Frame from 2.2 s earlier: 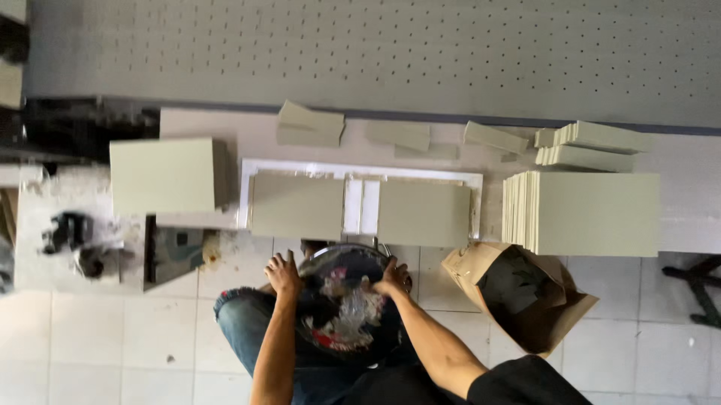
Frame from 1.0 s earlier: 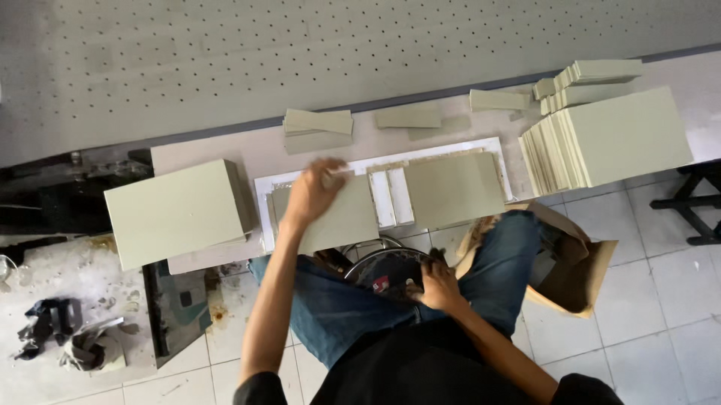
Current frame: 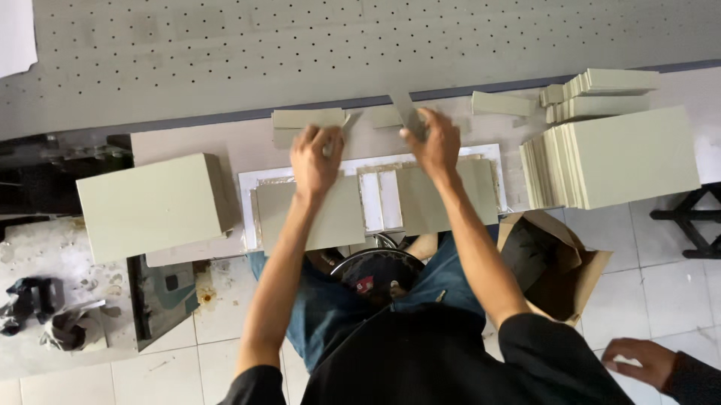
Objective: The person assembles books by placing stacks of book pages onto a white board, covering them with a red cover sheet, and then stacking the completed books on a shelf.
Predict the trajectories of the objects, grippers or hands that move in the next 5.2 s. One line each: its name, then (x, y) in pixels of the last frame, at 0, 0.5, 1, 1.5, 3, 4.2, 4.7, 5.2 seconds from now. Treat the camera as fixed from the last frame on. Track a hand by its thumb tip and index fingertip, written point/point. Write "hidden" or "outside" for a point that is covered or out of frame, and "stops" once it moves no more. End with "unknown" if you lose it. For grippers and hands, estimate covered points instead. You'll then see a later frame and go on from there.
narrow grey cardboard strip: (340, 130) (368, 197) (364, 204) (370, 199) (367, 207) stops
narrow grey cardboard strip: (408, 115) (391, 186) (386, 197) (392, 195) (388, 207) stops
red cover sheet with white back: (15, 36) (15, 36) (15, 36) (15, 36) (15, 36) (258, 74) (415, 154) (421, 150)
left hand: (340, 135)/(340, 133) (367, 190)/(355, 200) (377, 212)/(373, 184) (377, 211)/(372, 183) (338, 166)/(335, 145) (348, 119)/(341, 93) (286, 124)/(259, 79) (240, 141)/(205, 142)
right hand: (403, 134)/(418, 111) (379, 201)/(391, 177) (379, 205)/(390, 185) (383, 204)/(383, 179) (408, 184)/(418, 158) (370, 119)/(373, 68) (505, 198)/(510, 208) (684, 169)/(671, 166)

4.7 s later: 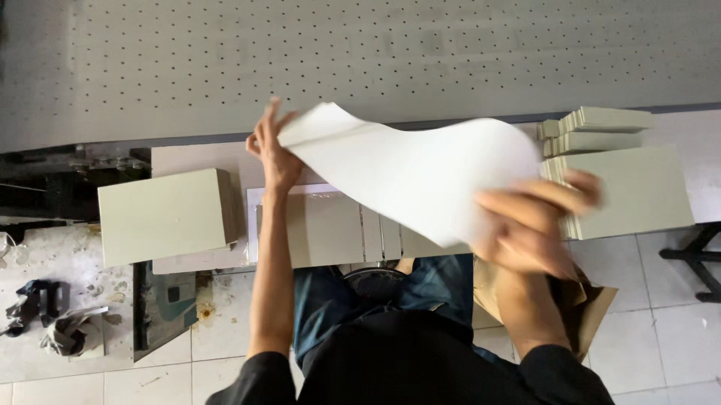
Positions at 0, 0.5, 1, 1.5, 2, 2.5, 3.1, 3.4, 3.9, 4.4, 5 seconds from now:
red cover sheet with white back: (417, 174) (415, 169) (378, 234) (376, 227) (381, 225) stops
left hand: (299, 143)/(276, 102) (255, 156)/(223, 156) (261, 228)/(267, 213) (260, 221)/(266, 205) (265, 222)/(269, 203) (263, 216)/(267, 204) (277, 216)/(268, 202) (288, 213)/(265, 192) (309, 207)/(299, 185) (379, 215)/(383, 194) (349, 207)/(352, 185)
right hand: (496, 215)/(500, 224) (677, 200)/(665, 198) (501, 211)/(498, 200) (491, 203)/(486, 193) (491, 205)/(489, 195) (490, 199)/(488, 184) (488, 198)/(486, 184) (464, 199)/(480, 180) (465, 203)/(478, 182) (377, 231)/(388, 199) (359, 291)/(362, 245)

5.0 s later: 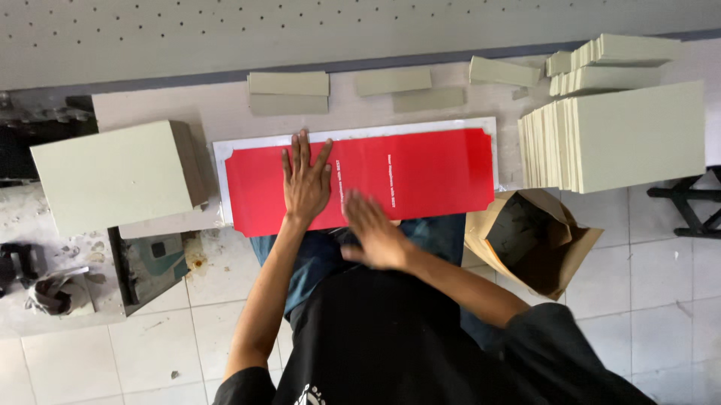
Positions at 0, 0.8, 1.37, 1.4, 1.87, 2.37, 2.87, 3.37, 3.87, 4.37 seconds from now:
large grey cardboard panel: hidden (426, 131) outside outside outside outside hidden hidden hidden hidden
narrow grey cardboard strip: hidden (376, 132) outside outside hidden hidden hidden hidden hidden hidden
red cover sheet with white back: (364, 181) (342, 117) outside outside outside outside hidden hidden hidden hidden
large grey cardboard panel: (110, 177) (110, 177) (110, 177) (110, 177) (112, 188) (242, 204) (287, 191) stops
large grey cardboard panel: (640, 136) (640, 136) (640, 136) (640, 136) (637, 135) (647, 138) (446, 176) (437, 177) (436, 174) (438, 170)
left hand: (328, 166)/(330, 140) (250, 110)/(256, 118) (212, 8)/outside (206, 43)/outside (175, 182)/(154, 159) (164, 212)/(165, 210) (279, 195)/(226, 175) (307, 192)/(270, 163) (342, 186)/(339, 159) (339, 188)/(339, 161)
right hand: (342, 255)/(343, 207) (442, 133)/(437, 127) outside outside (574, 154)/(599, 130) (706, 249)/(718, 234) (461, 171)/(499, 160) (429, 179)/(461, 153) (394, 173)/(406, 144) (394, 174)/(406, 144)

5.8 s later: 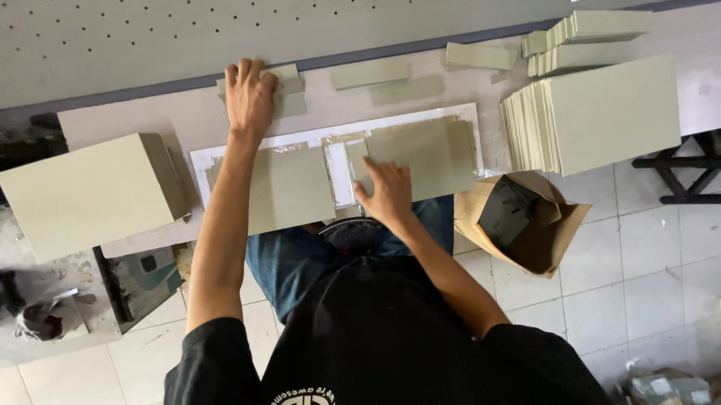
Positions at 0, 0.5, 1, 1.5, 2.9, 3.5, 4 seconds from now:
narrow grey cardboard strip: (261, 80) (340, 175) stops
left hand: (275, 80)/(275, 78) (342, 163)/(338, 167) (355, 195)/(353, 166) (346, 186)/(346, 155) (319, 170)/(312, 141) (307, 78)/(293, 31) (302, 4)/outside
right hand: (353, 179)/(364, 153) (359, 176)/(358, 155) (365, 195)/(355, 172) (363, 190)/(354, 165) (426, 133)/(448, 106) (433, 125)/(451, 98) (433, 127)/(447, 98)

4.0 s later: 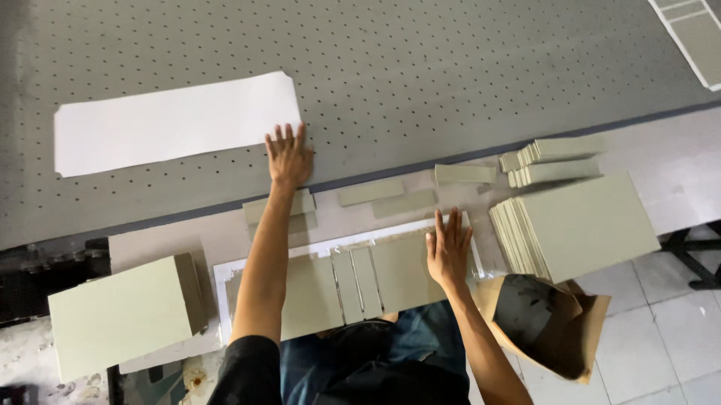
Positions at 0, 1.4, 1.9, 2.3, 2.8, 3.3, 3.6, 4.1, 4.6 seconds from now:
red cover sheet with white back: (178, 124) (478, 271) (521, 312) (475, 295) (345, 300) (345, 295) (348, 292) (355, 288) (356, 287)
left hand: (313, 146)/(304, 120) (322, 233)/(322, 228) (379, 273)/(378, 244) (292, 273)/(272, 271) (223, 317)/(224, 286) (220, 300)/(227, 280) (225, 292)/(231, 278) (232, 299)/(234, 275) (243, 292)/(236, 274)

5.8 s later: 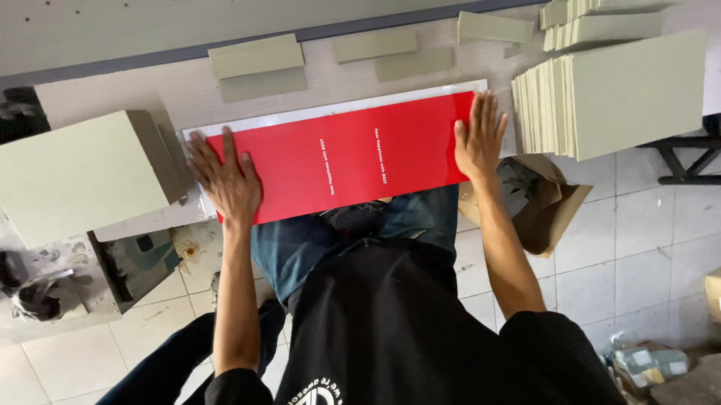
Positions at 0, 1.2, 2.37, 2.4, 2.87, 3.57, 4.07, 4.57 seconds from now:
large grey cardboard panel: (77, 179) (77, 179) (77, 179) (77, 179) (75, 206) (277, 185) stops
large grey cardboard panel: (639, 94) (639, 94) (639, 94) (639, 94) (631, 109) (442, 155) (430, 152) (426, 155)
left hand: (252, 152)/(233, 126) (327, 195)/(315, 138) (169, 23)/outside (173, 69)/(89, 6) (138, 195)/(107, 165) (226, 183)/(217, 184) (248, 185)/(212, 177) (320, 179)/(304, 155)
right hand: (453, 121)/(473, 95) (373, 238)/(361, 217) outside outside (565, 140)/(594, 112) (477, 138)/(501, 124) (446, 145)/(481, 128) (388, 163)/(399, 131)

